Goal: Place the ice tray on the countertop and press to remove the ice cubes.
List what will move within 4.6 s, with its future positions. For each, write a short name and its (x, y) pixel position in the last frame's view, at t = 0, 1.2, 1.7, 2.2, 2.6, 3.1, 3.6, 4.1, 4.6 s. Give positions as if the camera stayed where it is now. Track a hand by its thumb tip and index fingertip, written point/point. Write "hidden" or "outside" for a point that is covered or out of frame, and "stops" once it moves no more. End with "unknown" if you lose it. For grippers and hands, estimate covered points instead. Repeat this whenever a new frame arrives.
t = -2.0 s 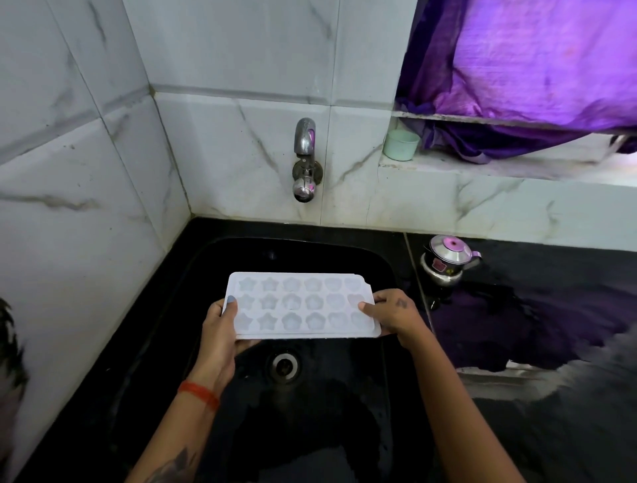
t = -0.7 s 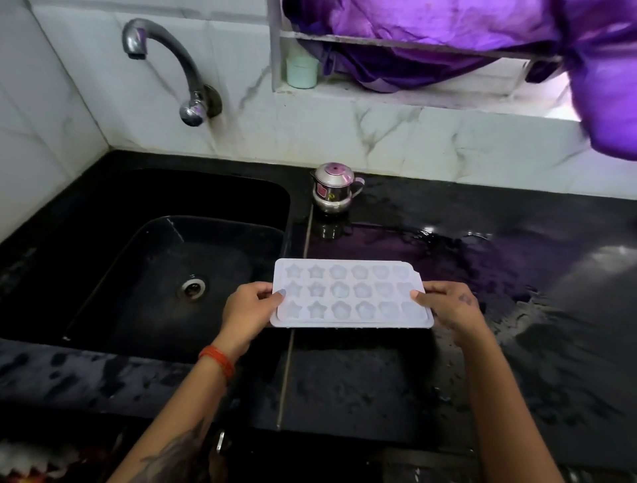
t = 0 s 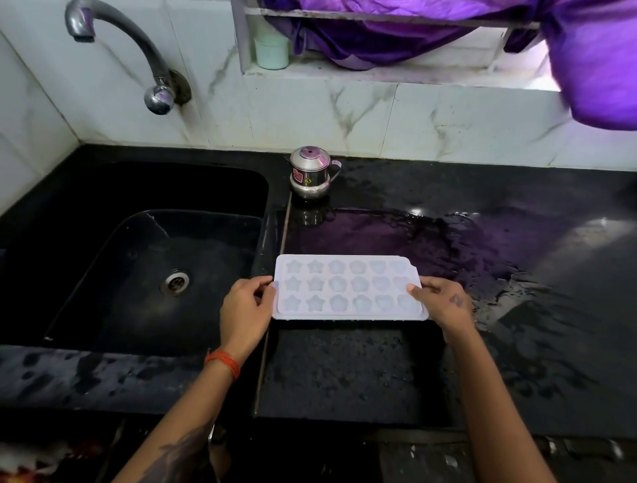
right hand: (401, 284)/(406, 283) (388, 269)/(390, 270) (388, 270)/(394, 273) (384, 271)/(392, 266) (386, 270)/(395, 272) (385, 271)/(392, 267) (389, 265)/(393, 268) (363, 270)/(377, 273) (362, 271)/(376, 274)

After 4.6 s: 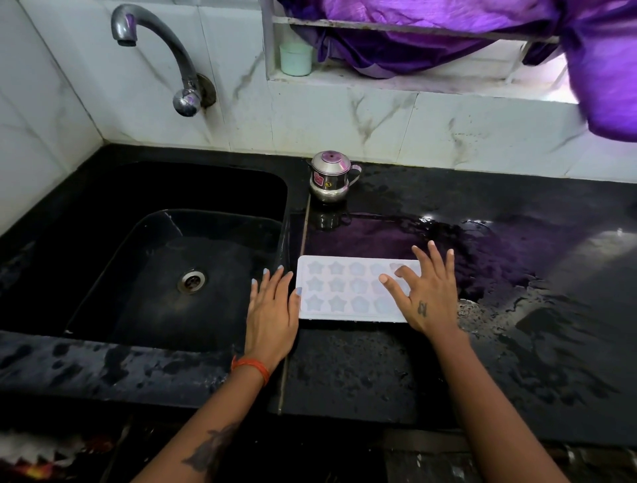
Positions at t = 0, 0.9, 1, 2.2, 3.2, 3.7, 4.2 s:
right hand: (384, 273)/(395, 277) (385, 276)/(392, 275) (386, 275)/(394, 276) (391, 268)/(396, 273) (366, 274)/(374, 276) (367, 275)/(371, 272) (368, 275)/(374, 277)

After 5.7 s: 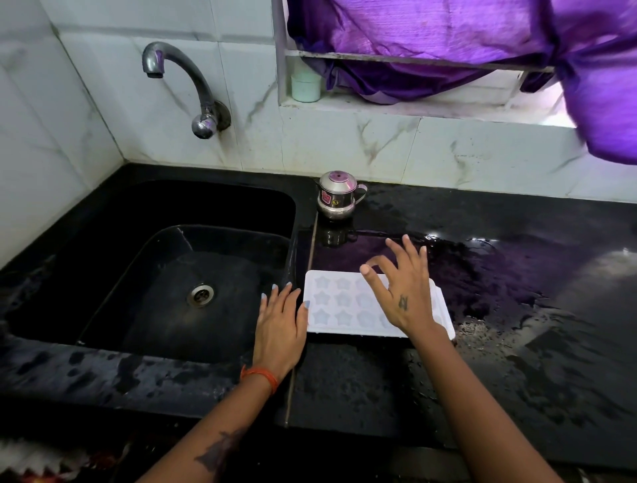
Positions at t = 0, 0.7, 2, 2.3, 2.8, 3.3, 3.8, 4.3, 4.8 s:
right hand: (366, 264)/(368, 270) (353, 288)/(358, 288) (355, 290)/(361, 290) (354, 291)/(356, 285) (355, 289)/(361, 289) (341, 270)/(345, 270) (333, 288)/(338, 284) stops

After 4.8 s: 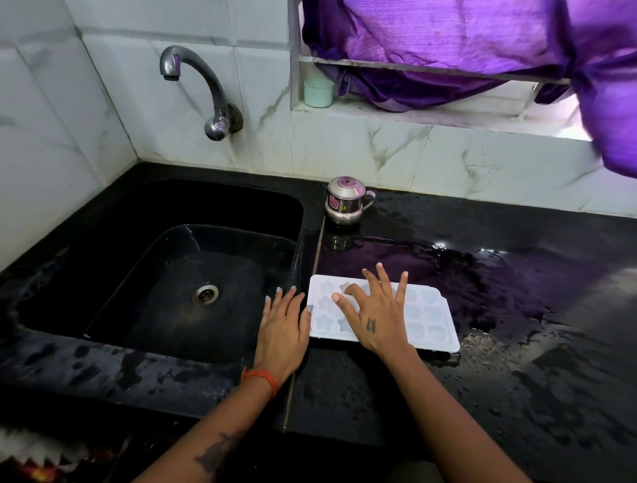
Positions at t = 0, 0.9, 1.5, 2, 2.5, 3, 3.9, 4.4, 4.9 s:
right hand: (337, 293)/(344, 292) (316, 287)/(325, 284) (316, 289)/(324, 291) (315, 292)/(322, 286) (315, 289)/(325, 292) (316, 291)/(324, 289) (423, 306)/(431, 314) (421, 310)/(420, 319) (424, 309)/(425, 322)

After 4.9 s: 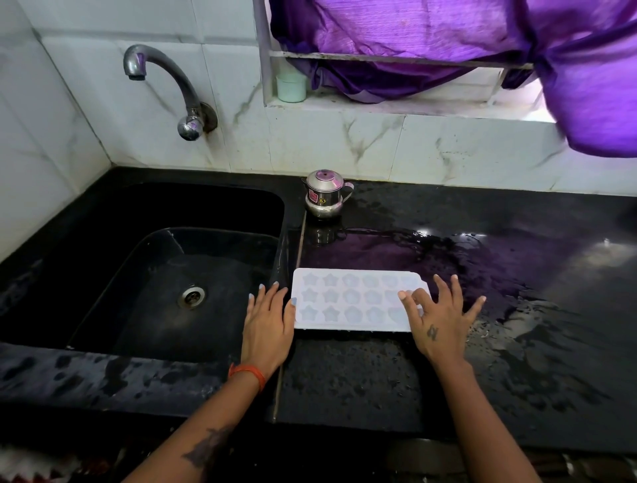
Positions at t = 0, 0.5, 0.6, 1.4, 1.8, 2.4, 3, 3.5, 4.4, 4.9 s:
right hand: (405, 293)/(408, 307) (404, 295)/(405, 303) (401, 293)/(403, 303) (404, 296)/(405, 305) (396, 289)/(405, 293) (376, 305)/(386, 302) (376, 304)/(389, 305) (376, 306)/(390, 308) (374, 298)/(388, 298) (355, 303)/(368, 307)

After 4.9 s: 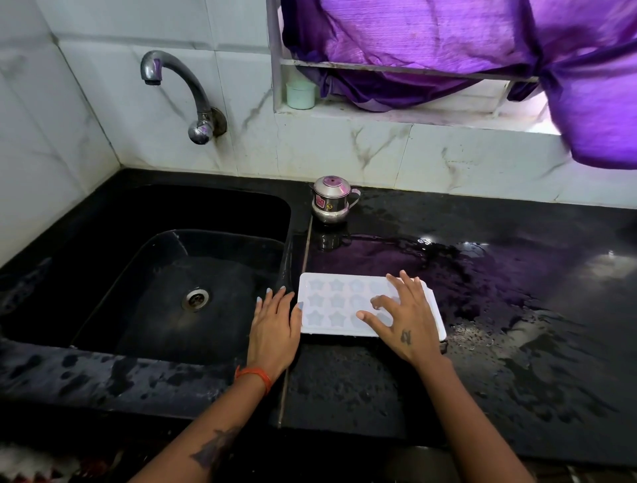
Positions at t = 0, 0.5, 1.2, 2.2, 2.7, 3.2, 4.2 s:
right hand: (362, 309)/(374, 313) (364, 309)/(381, 314) (363, 312)/(375, 313) (345, 308)/(356, 310) (345, 310)/(359, 312) (344, 312)/(353, 308) (327, 304)/(340, 301)

